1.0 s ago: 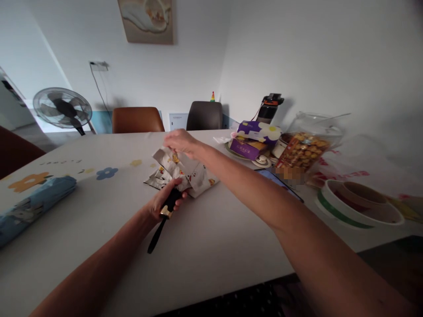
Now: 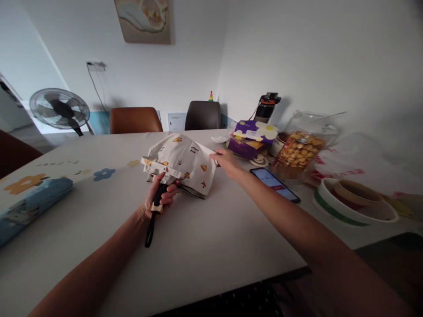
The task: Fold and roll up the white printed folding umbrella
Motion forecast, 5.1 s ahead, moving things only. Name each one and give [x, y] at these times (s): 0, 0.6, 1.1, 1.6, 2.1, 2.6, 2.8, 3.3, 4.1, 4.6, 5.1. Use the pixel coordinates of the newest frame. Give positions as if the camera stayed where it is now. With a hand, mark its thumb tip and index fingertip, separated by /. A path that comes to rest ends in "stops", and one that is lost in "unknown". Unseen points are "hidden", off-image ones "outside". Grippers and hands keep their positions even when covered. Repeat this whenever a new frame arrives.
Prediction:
white printed folding umbrella: [176, 165] [175, 164] [175, 173] [176, 167] [176, 166] [177, 165] [178, 165] [177, 164] [176, 166] [169, 164] [173, 160]
left hand: [165, 174]/[175, 179] [170, 176]/[179, 184] [173, 176]/[181, 185] [172, 177]/[179, 186] [171, 177]/[179, 185] [173, 177]/[177, 191] [173, 176]/[174, 194] [172, 176]/[176, 193] [176, 179]/[185, 188] [168, 176]/[171, 180] [173, 175]/[176, 191]

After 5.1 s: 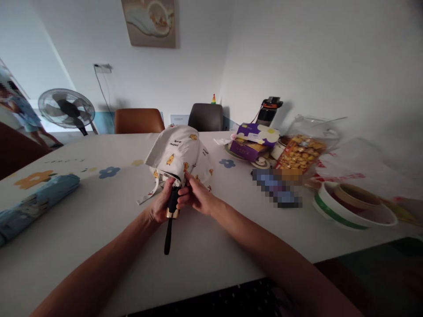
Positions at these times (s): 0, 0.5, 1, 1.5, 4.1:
white printed folding umbrella: [177, 160] [187, 161] [190, 158] [203, 156] [183, 162]
left hand: [177, 174]/[180, 190] [188, 179]/[193, 197] [196, 184]/[197, 202] [177, 169]/[175, 166] unknown
right hand: [184, 170]/[181, 184] [184, 176]/[185, 191] [188, 174]/[186, 180] [202, 165]/[199, 172] [196, 172]/[190, 181]

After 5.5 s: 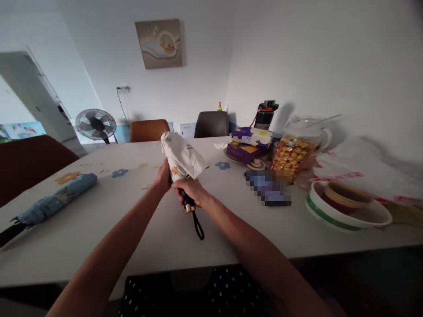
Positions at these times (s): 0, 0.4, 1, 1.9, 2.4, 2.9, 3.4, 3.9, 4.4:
white printed folding umbrella: [181, 164] [181, 174] [171, 184] [170, 181] [167, 175] [171, 176] [168, 178] stops
left hand: [171, 158]/[175, 162] [163, 161]/[169, 172] [154, 183]/[152, 184] [170, 184]/[171, 179] [151, 170]/[160, 170] unknown
right hand: [173, 184]/[178, 187] [176, 198]/[179, 198] [172, 205]/[178, 206] [176, 188]/[179, 205] [165, 202]/[170, 208] [171, 203]/[178, 207] [168, 204]/[178, 208] [178, 187]/[175, 207] [175, 190]/[176, 206]

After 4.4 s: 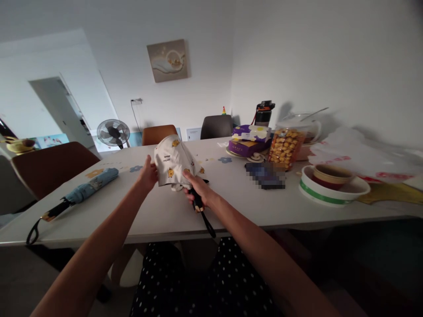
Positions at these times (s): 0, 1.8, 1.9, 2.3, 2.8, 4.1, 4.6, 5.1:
white printed folding umbrella: [176, 166] [188, 154] [188, 154] [182, 158] [175, 165] [181, 160] [184, 161] [185, 159]
right hand: [184, 170]/[185, 184] [191, 170]/[194, 178] [190, 171]/[195, 179] [189, 181]/[193, 184] [185, 190]/[189, 189] [182, 182]/[187, 185] [178, 188]/[181, 189] [178, 188]/[182, 186]

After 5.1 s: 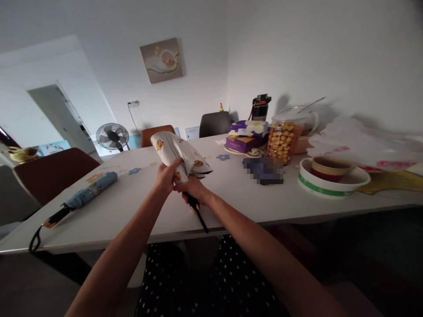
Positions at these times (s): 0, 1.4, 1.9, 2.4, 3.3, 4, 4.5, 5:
left hand: [182, 159]/[180, 159] [181, 118]/[184, 114] [146, 146]/[152, 150] [141, 160]/[144, 155] [148, 154]/[150, 155] [153, 144]/[151, 146] [157, 153]/[159, 161] [155, 159]/[158, 165]
right hand: [174, 188]/[178, 187] [177, 184]/[182, 180] [181, 184]/[184, 182] [177, 179]/[185, 180] [177, 177]/[183, 182] [176, 179]/[183, 182] [176, 178]/[185, 183] [179, 173]/[184, 182]

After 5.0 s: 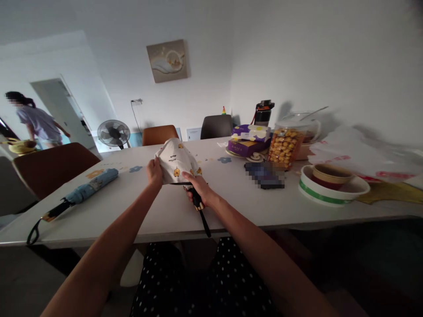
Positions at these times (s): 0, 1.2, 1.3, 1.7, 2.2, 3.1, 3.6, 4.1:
white printed folding umbrella: [180, 165] [182, 160] [182, 159] [182, 161] [183, 162] [186, 161] [188, 164] [195, 172]
left hand: [158, 158]/[161, 164] [173, 158]/[169, 157] [187, 159]/[182, 159] [187, 156]/[183, 153] [182, 157]/[184, 157] unknown
right hand: [182, 173]/[187, 182] [181, 180]/[185, 182] [180, 181]/[185, 184] [178, 183]/[180, 183] [177, 183]/[182, 183] [179, 178]/[179, 179] [181, 186]/[183, 188] [184, 188]/[186, 187]

